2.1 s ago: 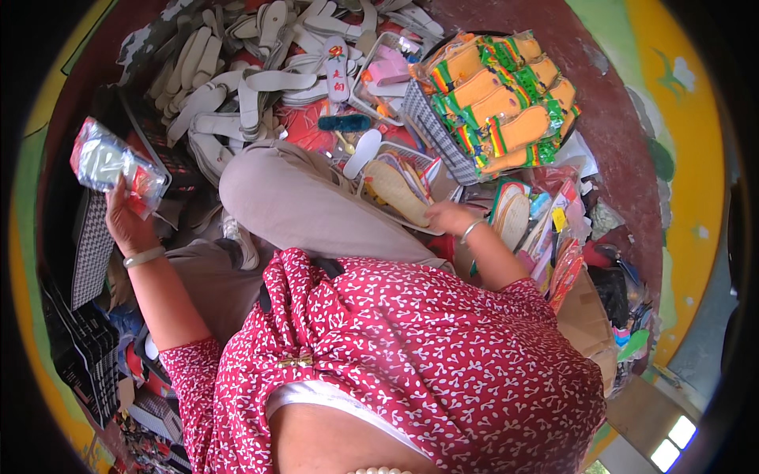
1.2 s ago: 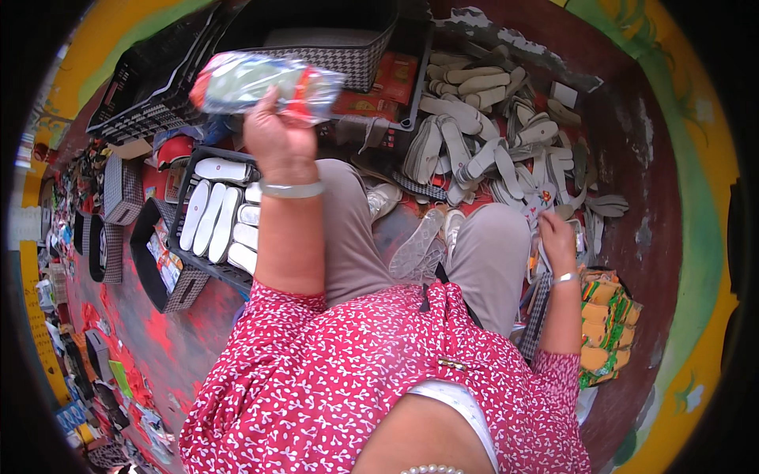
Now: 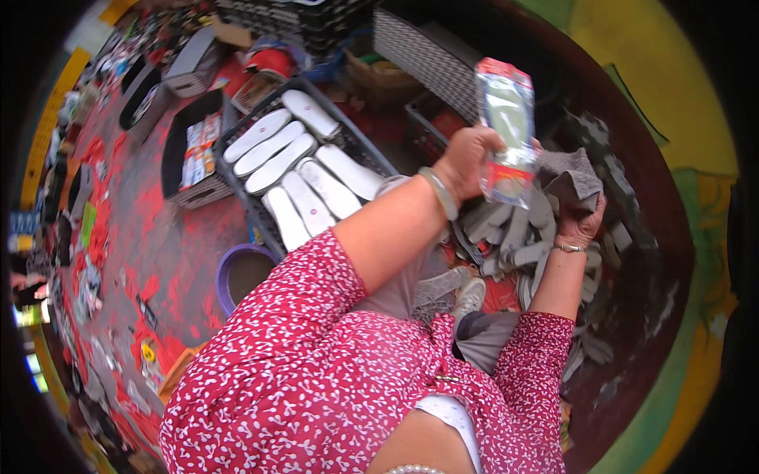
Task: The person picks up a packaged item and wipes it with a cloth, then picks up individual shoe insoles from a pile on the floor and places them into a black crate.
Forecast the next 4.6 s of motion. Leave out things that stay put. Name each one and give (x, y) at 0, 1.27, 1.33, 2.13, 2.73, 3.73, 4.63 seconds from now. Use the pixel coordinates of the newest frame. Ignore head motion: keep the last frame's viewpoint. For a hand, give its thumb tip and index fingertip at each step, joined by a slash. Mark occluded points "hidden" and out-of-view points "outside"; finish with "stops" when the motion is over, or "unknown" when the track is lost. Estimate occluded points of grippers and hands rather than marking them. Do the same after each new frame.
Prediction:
green insoles in clear and red plastic packet: (506, 132) (527, 162) (530, 163) (522, 154) (532, 176) (541, 248) (500, 255)
gray cloth: (570, 175) (594, 237) (548, 222) (502, 202) (596, 229) (579, 232) (538, 228)
left hand: (501, 143)/(529, 130) (525, 151)/(548, 161) (527, 154)/(550, 167) (516, 153)/(544, 172) (533, 173)/(546, 171) (539, 255)/(555, 239) (518, 255)/(531, 249)
right hand: (600, 191)/(588, 170) (580, 243)/(596, 223) (550, 243)/(565, 214) (507, 216)/(516, 189) (615, 244)/(611, 228) (582, 234)/(597, 220) (547, 226)/(554, 216)

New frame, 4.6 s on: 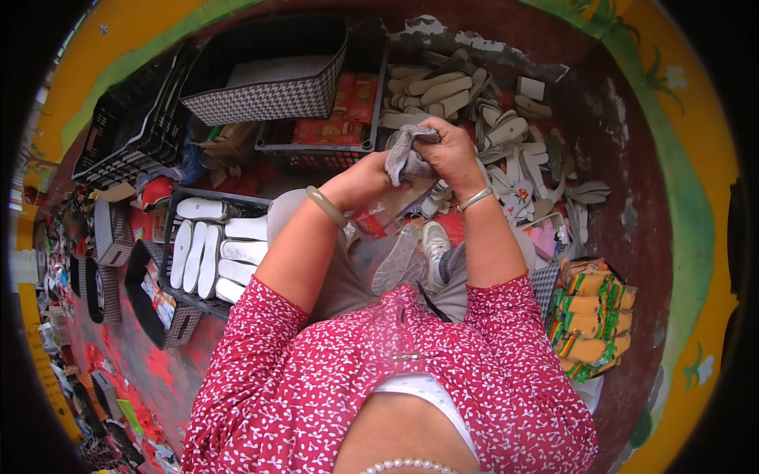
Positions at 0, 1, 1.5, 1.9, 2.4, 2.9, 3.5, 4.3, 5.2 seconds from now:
green insoles in clear and red plastic packet: (394, 199) (397, 171) (412, 170) (402, 129) (406, 156) (392, 147) (411, 178) (368, 112) (421, 172)
gray cloth: (407, 149) (414, 143) (489, 119) (405, 130) (437, 139) (487, 114) (439, 115) (359, 157) (431, 101)
left hand: (409, 186)/(419, 170) (404, 160)/(414, 136) (411, 170)/(420, 153) (406, 147)/(404, 121) (420, 146)/(424, 128) (401, 145)/(402, 113) (419, 187)/(427, 132) (339, 105)/(384, 100) (424, 152)/(432, 135)
right hand: (412, 140)/(413, 126) (428, 124)/(423, 111) (499, 107)/(493, 98) (409, 127)/(400, 124) (429, 128)/(423, 123) (492, 109)/(478, 101) (445, 107)/(432, 115) (365, 171)/(360, 129) (436, 99)/(438, 96)

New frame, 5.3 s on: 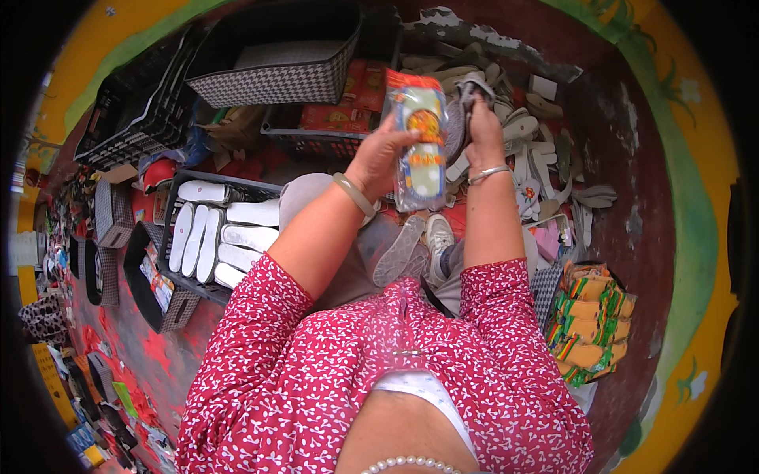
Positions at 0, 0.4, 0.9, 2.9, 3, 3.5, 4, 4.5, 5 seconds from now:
green insoles in clear and red plastic packet: (419, 141) (324, 100) (383, 112) (318, 100) (325, 98) (406, 120) (426, 156) (418, 170) (425, 197)
gray cloth: (467, 107) (458, 119) (422, 125) (456, 147) (466, 134) (427, 126) (469, 118) (518, 117) (464, 154)
left hand: (418, 131)/(422, 108) (313, 85)/(314, 68) (386, 95)/(386, 85) (321, 84)/(332, 78) (324, 83)/(336, 78) (412, 123)/(416, 104) (431, 165)/(441, 150) (419, 171)/(433, 152) (437, 195)/(442, 184)
right hand: (475, 92)/(462, 98) (508, 105)/(467, 92) (406, 131)/(412, 106) (465, 119)/(467, 115) (484, 111)/(485, 108) (416, 124)/(435, 98) (464, 109)/(467, 95) (552, 98)/(527, 82) (455, 154)/(454, 140)

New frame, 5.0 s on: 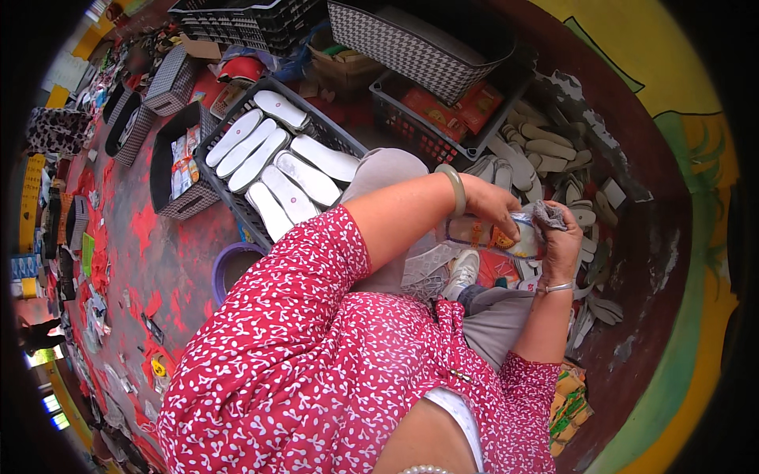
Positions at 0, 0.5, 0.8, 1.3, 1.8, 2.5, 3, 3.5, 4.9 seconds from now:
green insoles in clear and red plastic packet: (498, 233) (504, 221) (519, 183) (531, 158) (525, 188) (532, 181) (528, 207) (527, 213) (509, 197)
gray cloth: (547, 218) (591, 232) (612, 218) (506, 189) (539, 172) (607, 220) (580, 196) (579, 194) (546, 148)
left hand: (511, 238)/(516, 231) (514, 223)/(517, 224) (530, 169)/(533, 173) (510, 124)/(541, 157) (527, 131)/(554, 155) (538, 175)/(542, 148) (534, 207)/(547, 183) (538, 208)/(548, 190) (527, 152)/(545, 167)
right hand: (540, 214)/(545, 202) (613, 225)/(618, 223) (639, 240)/(633, 206) (492, 198)/(514, 162) (531, 176)/(559, 146) (624, 218)/(609, 213) (571, 192)/(580, 175) (574, 191)/(580, 184) (526, 158)/(559, 133)

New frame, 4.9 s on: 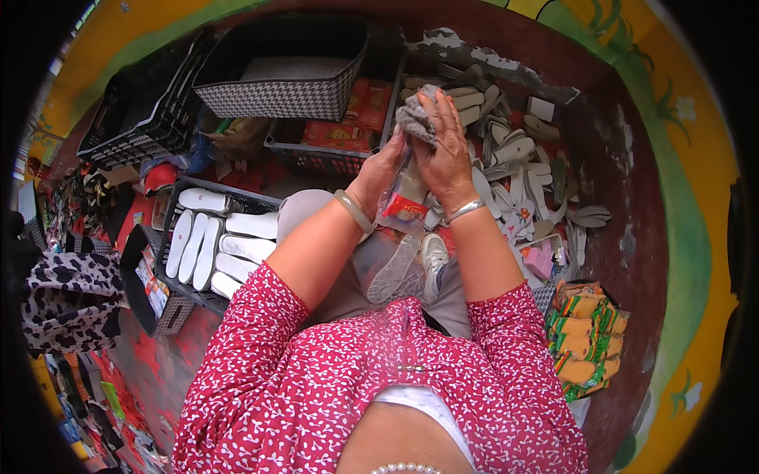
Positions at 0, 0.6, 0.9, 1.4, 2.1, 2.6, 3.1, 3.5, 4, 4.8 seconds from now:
green insoles in clear and red plastic packet: (409, 180) (391, 123) (406, 132) (411, 145) (429, 177) (434, 179) (416, 194) (421, 193) (416, 165) (375, 147)
gray cloth: (420, 116) (411, 172) (404, 129) (472, 141) (472, 126) (492, 132) (440, 136) (472, 120) (464, 128) (478, 132)
left hand: (401, 131)/(431, 132) (349, 111)/(404, 106) (380, 122)/(422, 116) (407, 138)/(426, 117) (442, 169)/(448, 158) (438, 174)/(446, 162) (428, 188)/(437, 178) (434, 188)/(440, 178) (420, 160)/(430, 145) (374, 136)/(379, 120)
right hand: (407, 136)/(423, 95) (383, 209)/(372, 164) (387, 166)/(396, 116) (496, 117)/(475, 117) (462, 128)/(468, 114) (491, 132)/(491, 132) (435, 143)/(434, 130) (473, 126)/(477, 132) (455, 127)/(451, 118) (496, 119)/(486, 114)

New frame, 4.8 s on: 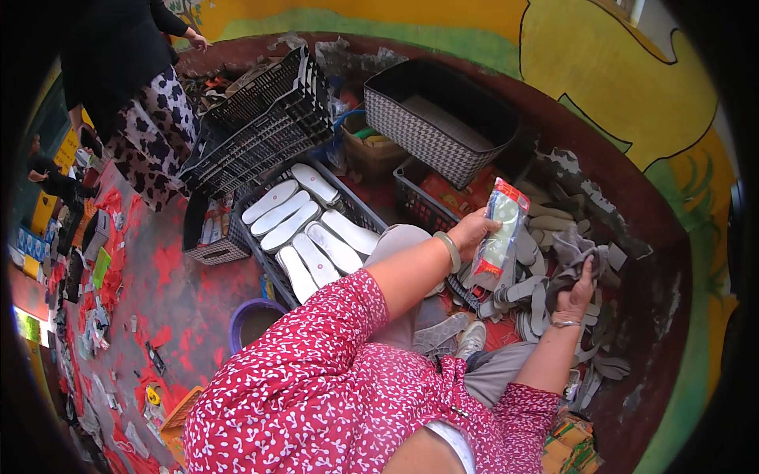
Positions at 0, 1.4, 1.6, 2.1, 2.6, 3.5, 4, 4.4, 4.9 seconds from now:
green insoles in clear and red plastic packet: (498, 233) (438, 230) (450, 232) (463, 266) (442, 315) (448, 312) (440, 304) (406, 296) (365, 231)
gray cloth: (573, 261) (516, 306) (488, 304) (518, 299) (498, 310) (508, 281) (506, 261) (478, 259) (523, 293)
left hand: (504, 225)/(512, 214) (427, 213)/(447, 206) (442, 227)/(458, 210) (453, 256)/(453, 188) (466, 324)/(467, 319) (461, 314)/(465, 302) (424, 316)/(438, 305) (393, 300)/(407, 293) (358, 251)/(371, 236)
right hand: (591, 257)/(585, 249) (571, 315)/(538, 277) (520, 293)/(508, 269) (508, 305)/(517, 282) (490, 320)/(496, 288) (500, 274)/(506, 265) (501, 259)/(504, 251) (479, 247)/(484, 237) (544, 275)/(538, 265)

